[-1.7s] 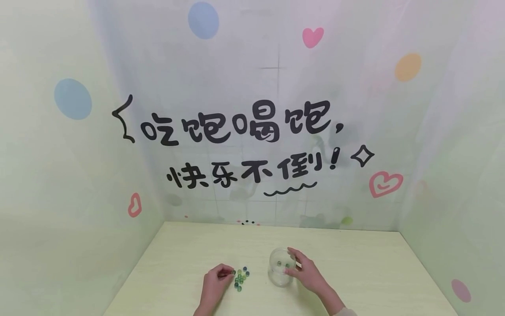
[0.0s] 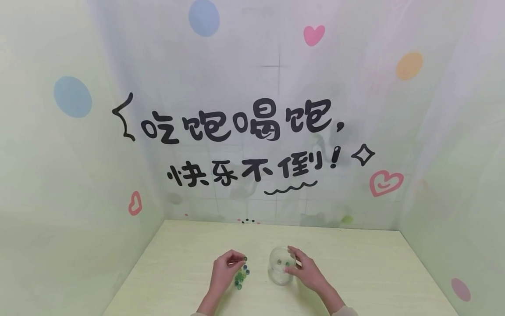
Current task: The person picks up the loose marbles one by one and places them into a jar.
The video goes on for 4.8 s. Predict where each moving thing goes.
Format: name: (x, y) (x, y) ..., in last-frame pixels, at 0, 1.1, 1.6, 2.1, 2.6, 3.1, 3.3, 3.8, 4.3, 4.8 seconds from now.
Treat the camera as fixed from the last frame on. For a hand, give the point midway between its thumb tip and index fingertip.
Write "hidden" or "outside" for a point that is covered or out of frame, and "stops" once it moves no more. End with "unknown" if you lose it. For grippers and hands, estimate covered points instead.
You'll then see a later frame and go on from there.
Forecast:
dark green glass marble: (245, 259) (256, 257) (260, 256) (265, 256) (270, 255) (273, 254) (274, 254) (277, 255) (279, 255) (281, 259)
left hand: (238, 258) (249, 255) (253, 254) (258, 254) (263, 254) (266, 253) stops

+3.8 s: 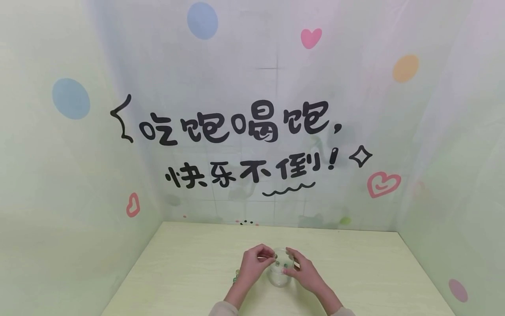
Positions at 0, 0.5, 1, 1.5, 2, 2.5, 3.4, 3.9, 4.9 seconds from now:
left hand: (268, 255) (270, 256) (267, 255) (259, 254) (250, 254) (242, 254) (230, 263) (229, 273) (227, 283)

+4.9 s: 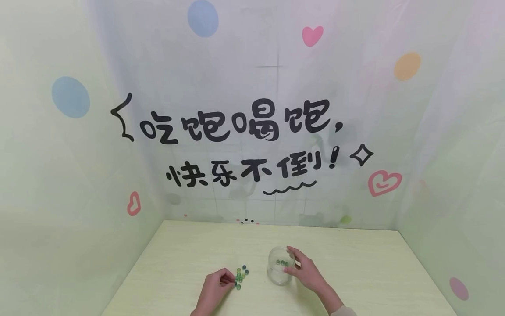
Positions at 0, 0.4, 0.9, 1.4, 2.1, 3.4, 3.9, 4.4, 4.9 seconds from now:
blue-green glass marble: (236, 283) (236, 283) (235, 280) (235, 276) (238, 268) (257, 258) (268, 257) (275, 260) hidden
left hand: (228, 281) (229, 283) (228, 280) (227, 274) (231, 268) (249, 255) (260, 255) (267, 256) (250, 250)

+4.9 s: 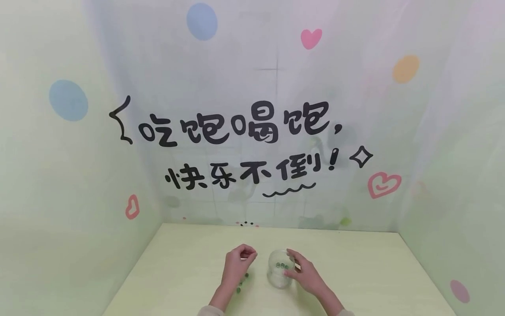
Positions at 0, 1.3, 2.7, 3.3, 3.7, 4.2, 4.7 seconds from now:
green glass marble: (238, 290) (238, 290) (239, 288) (240, 285) (241, 280) (245, 275) (254, 270)
left hand: (249, 252) (231, 282) (232, 287) (233, 284) (234, 279) (239, 273) (247, 268)

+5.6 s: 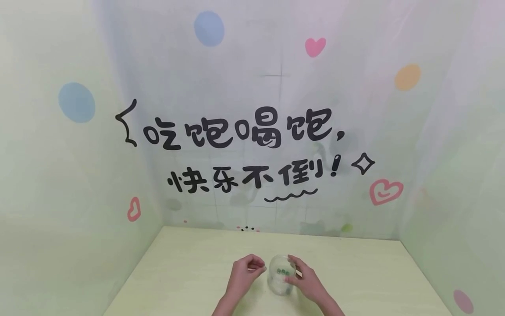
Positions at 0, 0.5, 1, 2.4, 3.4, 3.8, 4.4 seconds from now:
green glass marble: (264, 268) (272, 266) (276, 268) (278, 268) hidden hidden hidden
left hand: (258, 265) (265, 264) (269, 266) (271, 265) (244, 263) (236, 266) (231, 273)

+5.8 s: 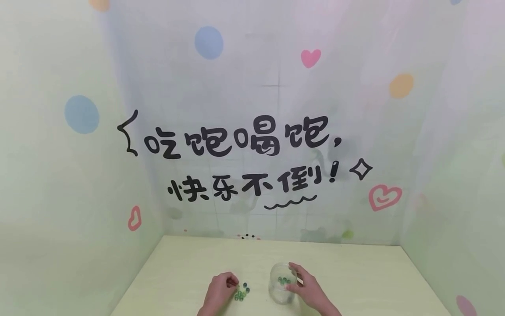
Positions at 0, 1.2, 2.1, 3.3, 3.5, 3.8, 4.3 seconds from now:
pale yellow-green glass marble: (238, 286) (238, 279) (246, 272) (262, 271) (264, 272) (266, 271) (269, 270)
left hand: (231, 284) (231, 278) (239, 271) (255, 271) (257, 270) (259, 270) (262, 270)

